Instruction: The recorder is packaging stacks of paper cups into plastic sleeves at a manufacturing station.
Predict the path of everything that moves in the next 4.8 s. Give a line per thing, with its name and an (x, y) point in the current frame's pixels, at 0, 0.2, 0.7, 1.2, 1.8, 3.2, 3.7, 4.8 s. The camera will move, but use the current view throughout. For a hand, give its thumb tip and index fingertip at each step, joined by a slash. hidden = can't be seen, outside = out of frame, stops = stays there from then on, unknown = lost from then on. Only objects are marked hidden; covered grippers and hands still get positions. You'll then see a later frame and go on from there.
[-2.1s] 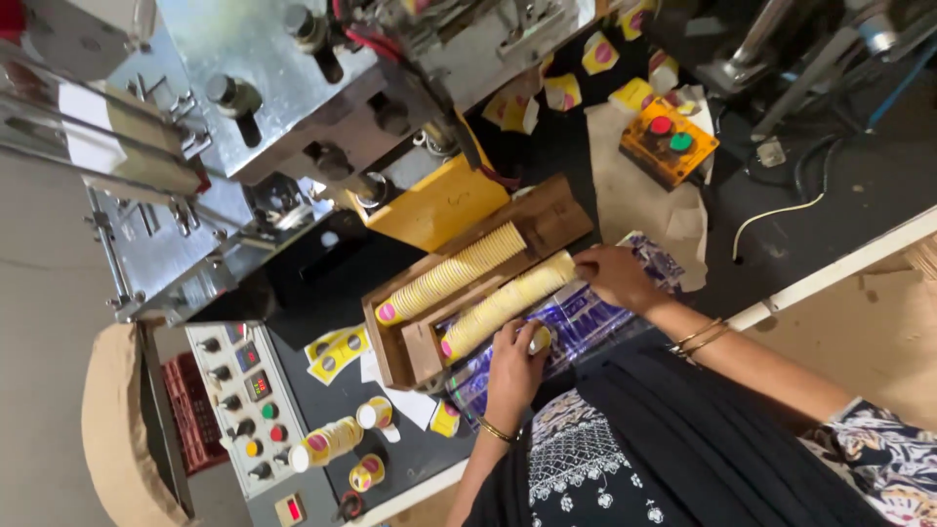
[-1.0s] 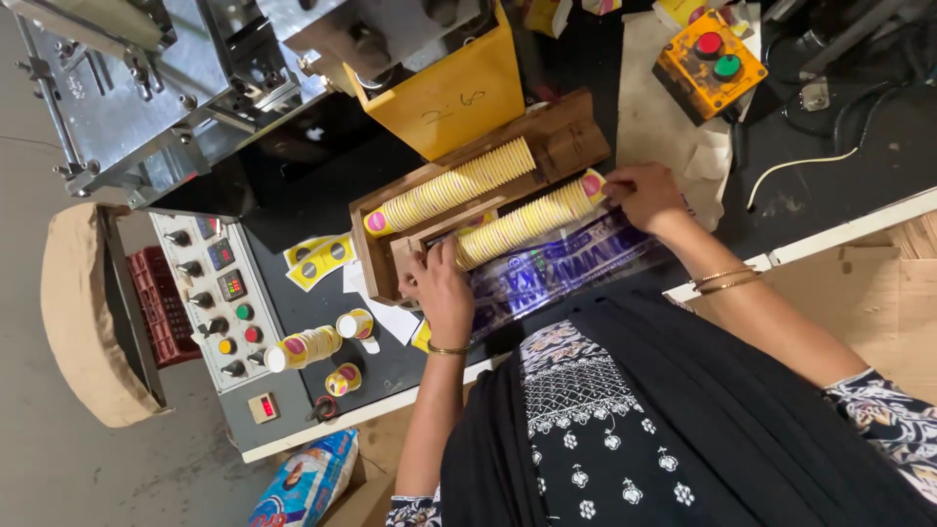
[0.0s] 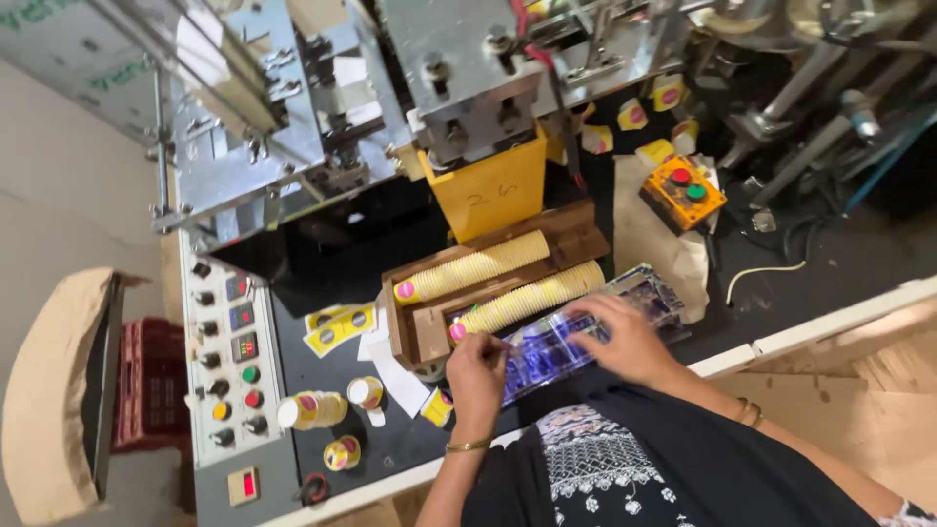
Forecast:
clear plastic sleeve with purple print: (564, 341) (576, 336) (525, 346) (576, 339) (578, 346) (601, 475) (584, 471) (613, 445)
left hand: (499, 351)/(499, 346) (536, 343)/(539, 341) (387, 374)/(379, 387) (468, 329)/(468, 344) (472, 347)/(477, 354) (441, 508)/(443, 513) (428, 500)/(431, 495) (481, 469)/(481, 492)
right hand: (577, 329)/(577, 310) (547, 360)/(540, 310) (678, 306)/(666, 302) (731, 294)/(719, 293) (753, 296)/(749, 313) (757, 456)/(748, 470) (739, 487)/(724, 482) (742, 463)/(742, 474)

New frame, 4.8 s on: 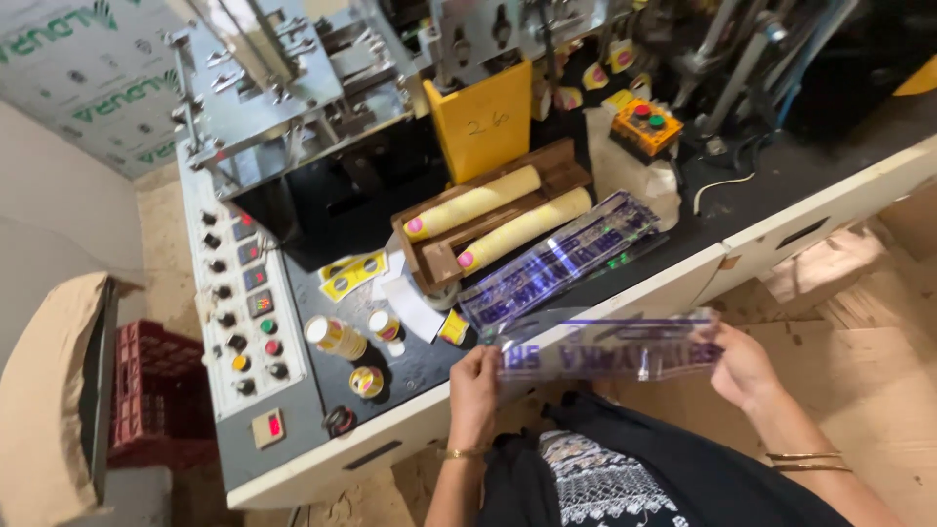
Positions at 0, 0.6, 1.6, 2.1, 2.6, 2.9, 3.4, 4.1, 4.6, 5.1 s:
clear plastic sleeve with purple print: (605, 351) (611, 354) (612, 348) (614, 352) (593, 348) (587, 344) (592, 303) (695, 257) (669, 248) (671, 231)
left hand: (497, 350)/(500, 369) (494, 339)/(498, 342) (501, 348)/(504, 359) (487, 333)/(489, 332) (483, 315)/(482, 341) (481, 314)/(467, 326) (461, 268)/(462, 269) (699, 242)/(702, 220) (659, 242)/(681, 195) (676, 228)/(689, 166)
right hand: (710, 321)/(713, 326) (711, 337)/(698, 337) (722, 337)/(712, 340) (728, 349)/(718, 350) (700, 353)/(692, 355) (690, 351)/(688, 351) (733, 318)/(728, 318) (700, 253)/(705, 256) (671, 242)/(672, 233) (656, 225)/(662, 211)

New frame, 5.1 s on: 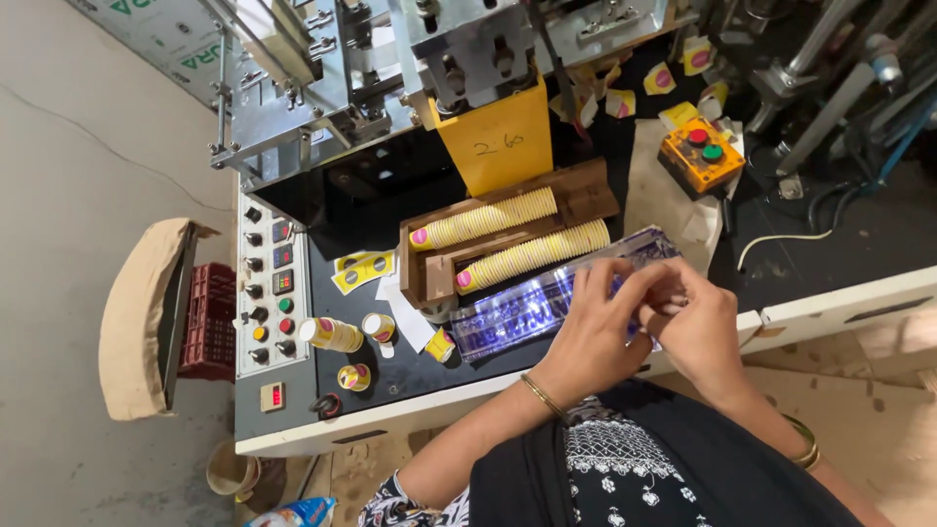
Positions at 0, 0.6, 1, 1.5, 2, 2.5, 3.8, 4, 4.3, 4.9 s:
clear plastic sleeve with purple print: (641, 325) (630, 293) (635, 284) (637, 282) (628, 263) (615, 270) (631, 302) (645, 304) (646, 311) (651, 286)
left hand: (639, 330)/(661, 268) (610, 275)/(627, 236) (619, 259)/(629, 240) (625, 253)/(613, 253) (631, 275)/(613, 222) (610, 291)/(604, 245) (615, 268)/(617, 256) (633, 273)/(627, 267) (632, 276)/(622, 275) (599, 304)/(591, 285)
right hand: (641, 304)/(652, 288) (637, 261)/(649, 258) (642, 245)/(643, 238) (653, 263)/(649, 260) (639, 267)/(638, 261) (624, 280)/(622, 262) (635, 263)/(635, 255) (644, 264)/(643, 259) (658, 274)/(655, 269) (672, 227)/(667, 223)

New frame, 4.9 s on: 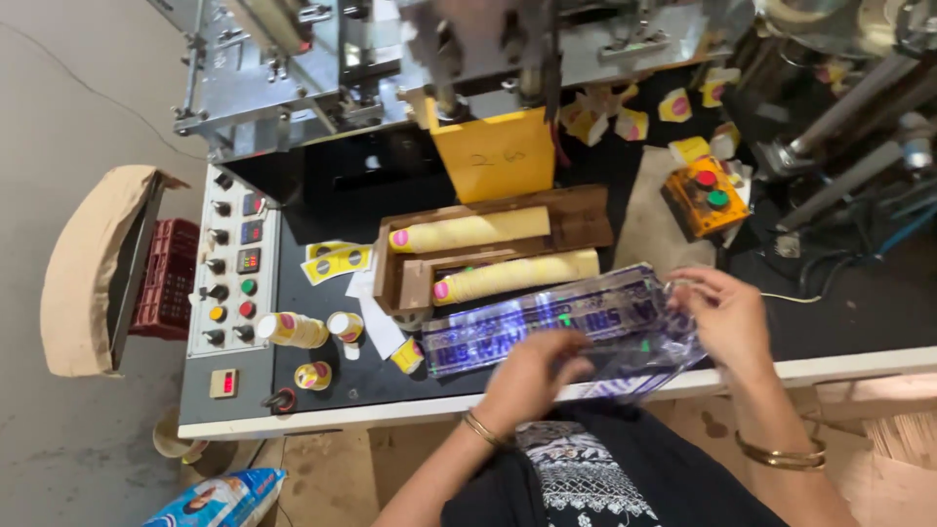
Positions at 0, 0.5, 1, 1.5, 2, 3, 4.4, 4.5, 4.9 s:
long stack of yellow paper cups: (468, 230) (493, 229) (494, 233) (426, 320) (509, 370) (553, 413) (590, 452) (603, 418) (563, 388)
clear plastic sleeve with purple print: (644, 351) (576, 319) (574, 320) (587, 324) (610, 332) (578, 253) (612, 428) (619, 420) (579, 387)
left hand: (587, 367)/(582, 344) (413, 250)/(408, 223) (404, 241)/(407, 231) (396, 206)/(407, 172) (528, 234)/(567, 193) (583, 284)/(584, 230) (593, 460)/(561, 448) (590, 401)/(564, 399) (576, 368)/(558, 363)
right hand: (676, 287)/(671, 281) (549, 239)/(552, 242) (557, 239)/(555, 246) (494, 398)/(483, 411) (580, 210)/(603, 203) (633, 285)/(640, 271) (634, 489)/(634, 459) (640, 416)/(649, 384) (613, 370)/(597, 346)

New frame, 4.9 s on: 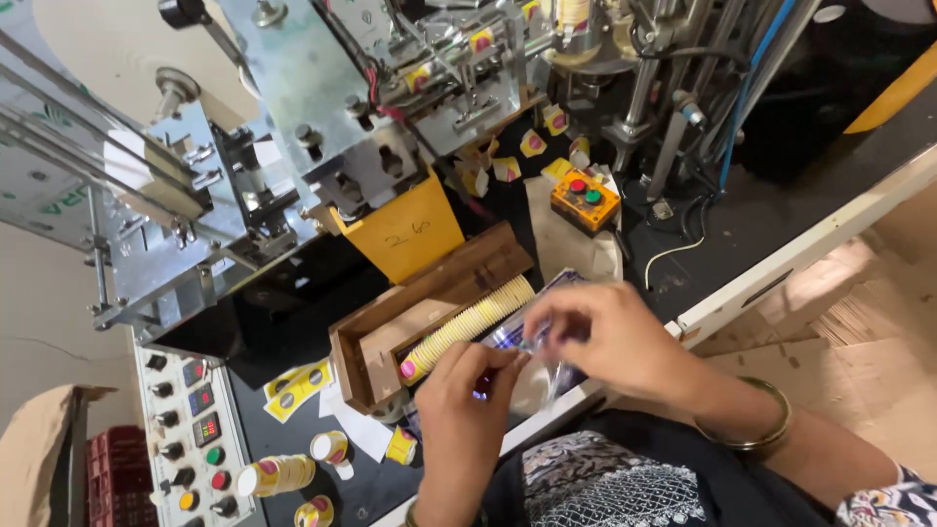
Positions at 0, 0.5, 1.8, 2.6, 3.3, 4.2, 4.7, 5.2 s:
long stack of yellow paper cups: (530, 389) (511, 404) (542, 385) (610, 335) (539, 398) outside hidden hidden
clear plastic sleeve with purple print: (533, 373) (510, 383) (542, 385) (610, 341) (540, 401) outside hidden hidden
left hand: (521, 358)/(505, 361) (486, 355)/(476, 348) (528, 392)/(524, 385) (591, 341)/(588, 341) (479, 407)/(485, 400) outside (382, 489)/(370, 475) (411, 365)/(406, 348)
right hand: (554, 348)/(532, 334) (545, 342)/(522, 333) (544, 372)/(545, 361) (616, 339)/(619, 324) (571, 401)/(587, 392) unknown

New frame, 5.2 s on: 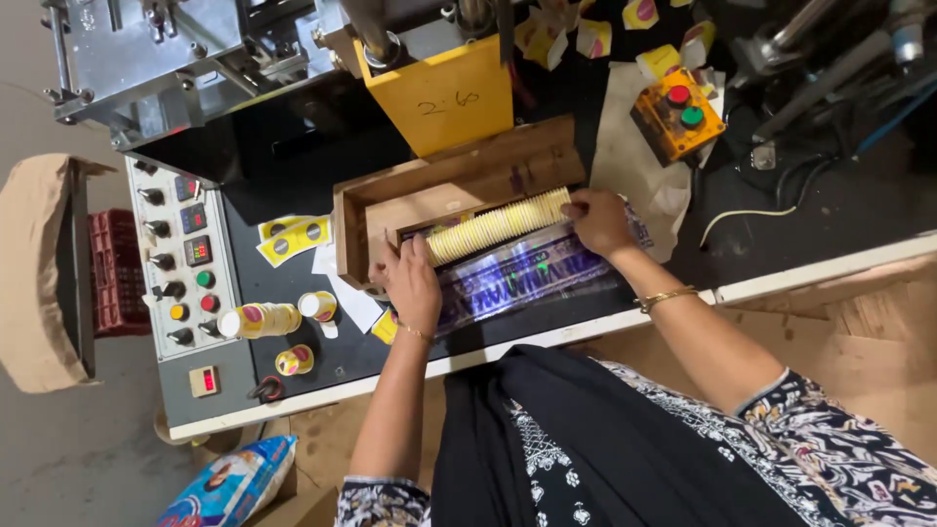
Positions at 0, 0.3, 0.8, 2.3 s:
long stack of yellow paper cups: (493, 228) (454, 180) (421, 179) (437, 191)
left hand: (417, 256)/(415, 235) (376, 217)/(376, 183) (505, 172)/(493, 139) (270, 329)/(252, 305)
right hand: (564, 207)/(568, 202) (528, 170)/(531, 165) (505, 163)/(509, 159) (521, 168)/(527, 171)

